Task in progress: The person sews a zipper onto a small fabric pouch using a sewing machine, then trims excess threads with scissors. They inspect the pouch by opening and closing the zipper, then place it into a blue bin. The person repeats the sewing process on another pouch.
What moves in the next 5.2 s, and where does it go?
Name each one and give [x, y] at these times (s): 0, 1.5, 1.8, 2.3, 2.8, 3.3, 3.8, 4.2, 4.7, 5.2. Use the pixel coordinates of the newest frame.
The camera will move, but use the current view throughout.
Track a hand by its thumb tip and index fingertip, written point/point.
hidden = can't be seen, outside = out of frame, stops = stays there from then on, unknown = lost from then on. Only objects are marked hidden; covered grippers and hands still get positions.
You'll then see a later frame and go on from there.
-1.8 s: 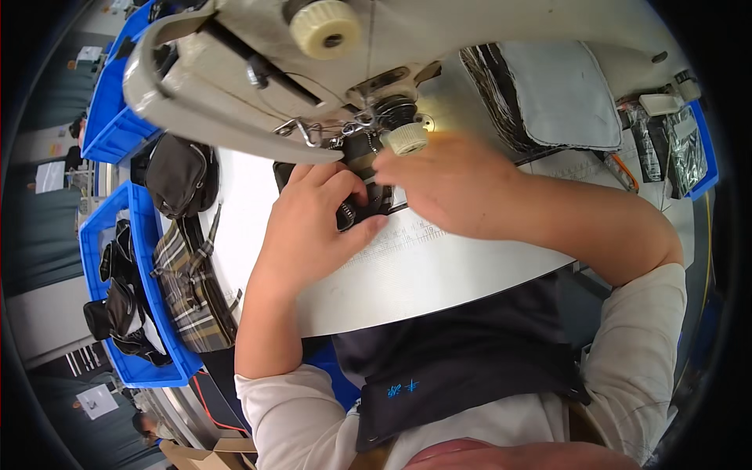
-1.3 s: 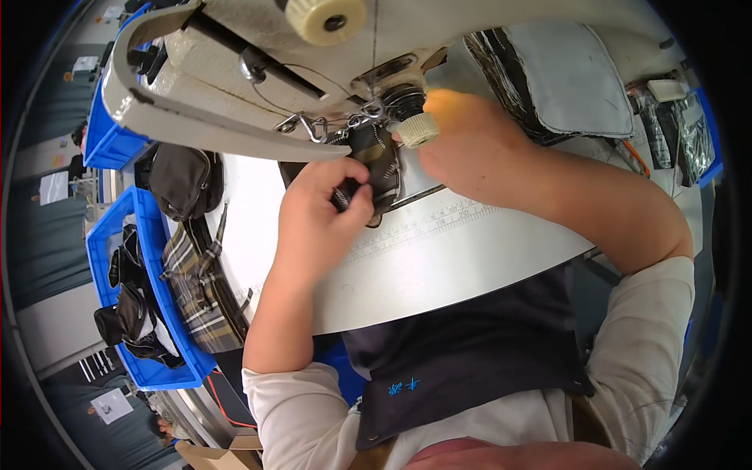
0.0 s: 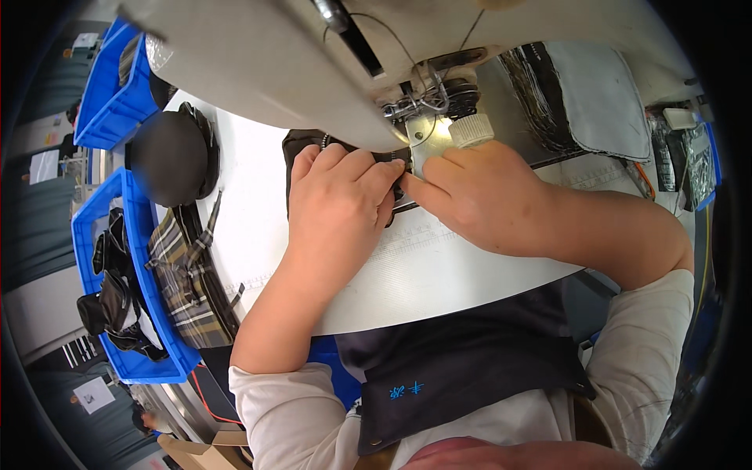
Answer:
dark zippered pouch with gray lining: [343, 176] [340, 171] [340, 169] [340, 170] [336, 161] [335, 167] [334, 163] [336, 156] [330, 128] [349, 108]
left hand: [381, 191]/[396, 169] [399, 195]/[408, 159] [400, 180]/[404, 148] [397, 181]/[408, 155] [392, 163]/[399, 140] [386, 171]/[398, 151] [387, 171]/[397, 150] [400, 162]/[398, 132] [400, 148]/[393, 137] [404, 159]/[388, 134]
right hand: [444, 205]/[438, 191] [456, 204]/[444, 189] [450, 193]/[426, 178] [445, 198]/[425, 184] [446, 186]/[433, 169] [445, 188]/[437, 175] [446, 185]/[433, 170] [446, 167]/[434, 152] [443, 140]/[410, 128] [436, 96]/[410, 84]

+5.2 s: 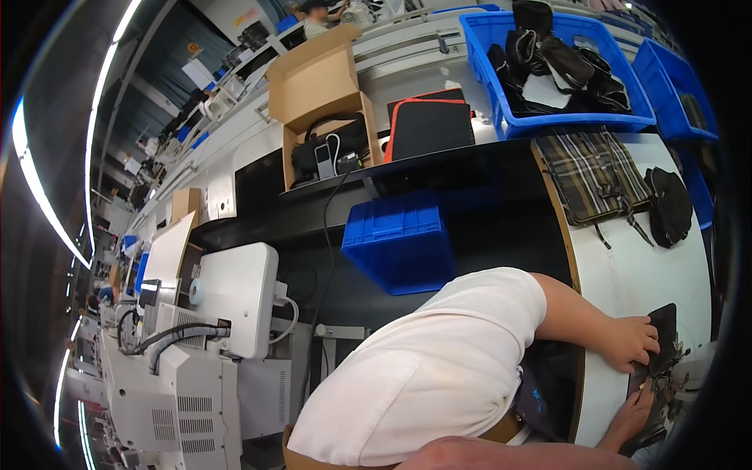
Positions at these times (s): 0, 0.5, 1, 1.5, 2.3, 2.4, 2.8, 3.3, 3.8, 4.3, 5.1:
left hand: [629, 372]/[642, 365] [633, 372]/[643, 366] [622, 392]/[627, 391] [633, 379]/[639, 390] [647, 360]/[654, 362] [647, 359]/[651, 363] [641, 360]/[647, 365] [647, 355]/[652, 364] [643, 361]/[648, 365] [642, 368]/[647, 376] [643, 368]/[647, 373]
right hand: [641, 392]/[650, 377] [643, 382]/[651, 374] [635, 385]/[643, 375] [628, 392]/[631, 389] [627, 392]/[640, 378] [628, 391]/[633, 387] [623, 389]/[623, 391] [622, 389]/[626, 389] [623, 393]/[624, 394] [624, 394]/[630, 391] [629, 396]/[630, 397]

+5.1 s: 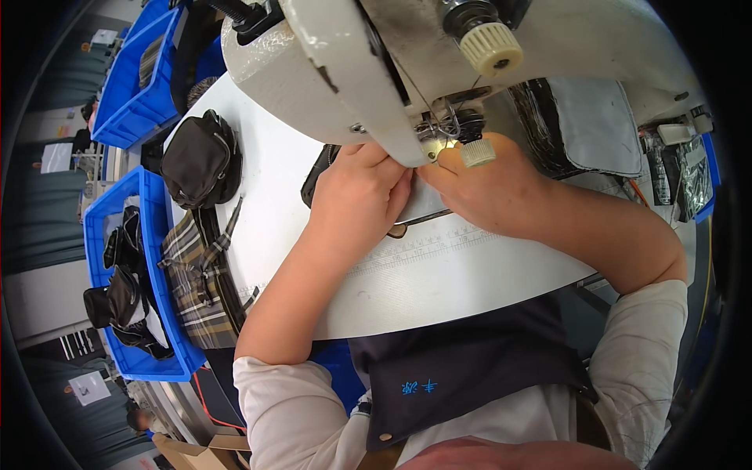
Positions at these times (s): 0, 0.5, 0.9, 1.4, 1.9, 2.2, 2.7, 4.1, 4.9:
dark zippered pouch with gray lining: [349, 174] [351, 179] [361, 192] [375, 196] [376, 200] [378, 199] [363, 192] [381, 205] [375, 207]
left hand: [400, 175]/[408, 159] [400, 176]/[405, 162] [403, 174]/[407, 158] [395, 172]/[399, 153] [398, 170]/[393, 160] [396, 173]/[393, 158] [407, 161]/[400, 147] [406, 232]/[389, 183] [369, 157]/[352, 147]
right hand: [450, 182]/[451, 181] [447, 185]/[451, 183] [448, 179]/[452, 178] [450, 182]/[450, 179] [451, 185]/[454, 182] [452, 186]/[442, 175] [456, 176]/[446, 164] [444, 201]/[439, 191] [440, 212]/[430, 202]

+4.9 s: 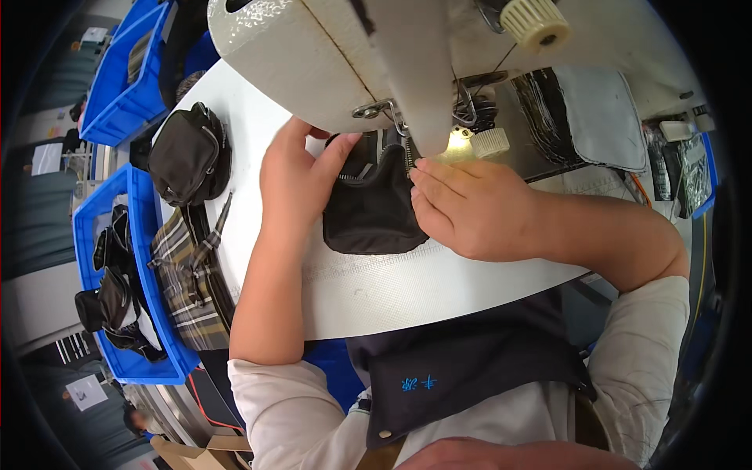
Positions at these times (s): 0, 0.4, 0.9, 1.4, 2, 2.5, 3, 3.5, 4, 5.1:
dark zippered pouch with gray lining: [372, 200] [376, 202] [376, 201] [384, 200] [386, 192] [386, 190] [387, 180] [382, 165] [380, 154] [360, 338]
left hand: [366, 148]/[347, 138] [381, 152]/[360, 137] [368, 150]/[362, 132] [370, 150]/[363, 139] [355, 155]/[360, 136] [395, 195]/[417, 172] [395, 173]/[410, 153] [391, 156]/[404, 133] [390, 148]/[403, 127] [296, 353]/[319, 304]
right hand: [440, 205]/[430, 195] [436, 208]/[434, 199] [438, 209]/[435, 199] [446, 216]/[437, 197] [448, 207]/[441, 192] [453, 207]/[441, 191] [456, 195]/[430, 169] [458, 181]/[427, 155] [457, 173]/[425, 147] [421, 327]/[408, 283]

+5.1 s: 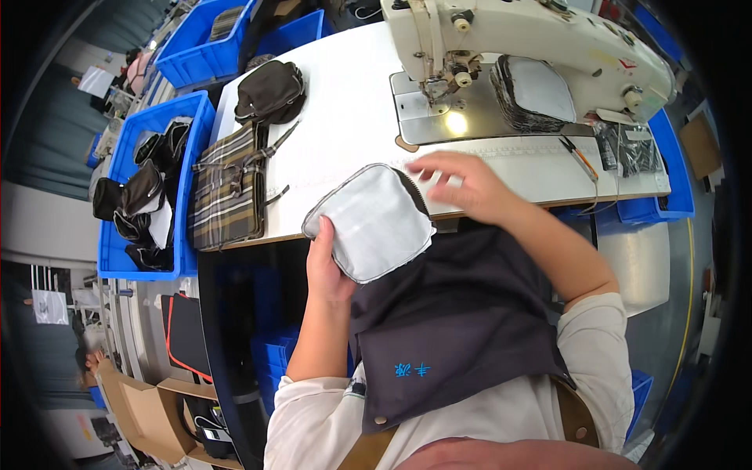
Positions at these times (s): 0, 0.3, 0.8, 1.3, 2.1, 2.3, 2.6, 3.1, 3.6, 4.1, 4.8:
dark zippered pouch with gray lining: [371, 223] [374, 232] [378, 241] [392, 243] [430, 258] [430, 259] [430, 259] [432, 264] [438, 280] [438, 283] [442, 286]
left hand: [322, 215]/[346, 195] [316, 225]/[346, 201] [318, 231]/[347, 206] [397, 276]/[395, 253] [408, 235]/[409, 230] [406, 235]/[408, 235] [404, 235]/[409, 234] [413, 245]/[412, 242] [432, 268]/[429, 262] stops
right hand: [423, 192]/[416, 172] [411, 222]/[423, 207] [436, 216]/[415, 224] [448, 197]/[433, 218] [442, 243]/[427, 235] [441, 247]/[430, 238] [454, 241]/[442, 236] [456, 244]/[450, 245] [451, 257]/[450, 259] [449, 255]/[447, 260] [450, 260]/[448, 265]

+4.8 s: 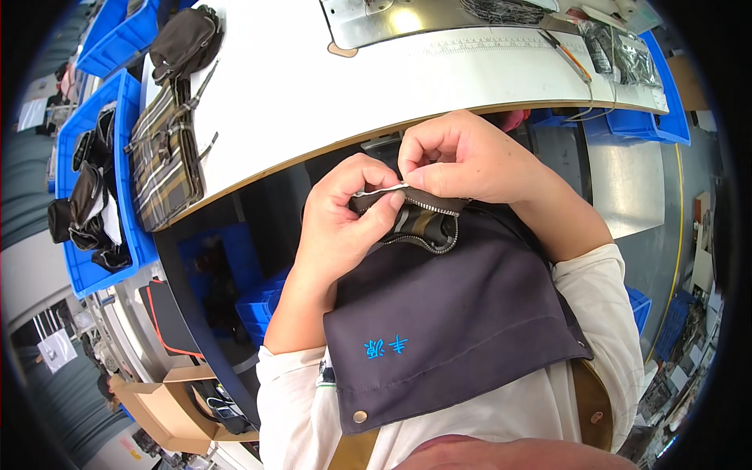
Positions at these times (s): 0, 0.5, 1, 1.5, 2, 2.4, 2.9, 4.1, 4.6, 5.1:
dark zippered pouch with gray lining: [411, 216] [419, 231] [180, 166] hidden hidden hidden hidden hidden hidden hidden
dark zippered pouch with gray lining: [525, 4] [525, 4] [525, 4] [525, 4] [525, 4] outside [425, 74] [290, 96] [294, 103] [298, 110]
left hand: [397, 198]/[393, 192] [404, 209]/[402, 202] [154, 207]/[153, 201] [263, 119]/[273, 113] [457, 22]/[443, 9] [467, 29]/[453, 37] [337, 95]/[367, 98] [285, 118]/[248, 97] [305, 126]/[300, 129] [304, 119]/[303, 128]
right hand: [417, 182]/[416, 188] [422, 180]/[419, 191] [457, 133]/[454, 146] [429, 133]/[427, 144] [532, 38]/[528, 40] [540, 25]/[529, 28] [455, 77]/[439, 62] [345, 120]/[350, 113] [343, 116]/[340, 100] [339, 120]/[322, 97]

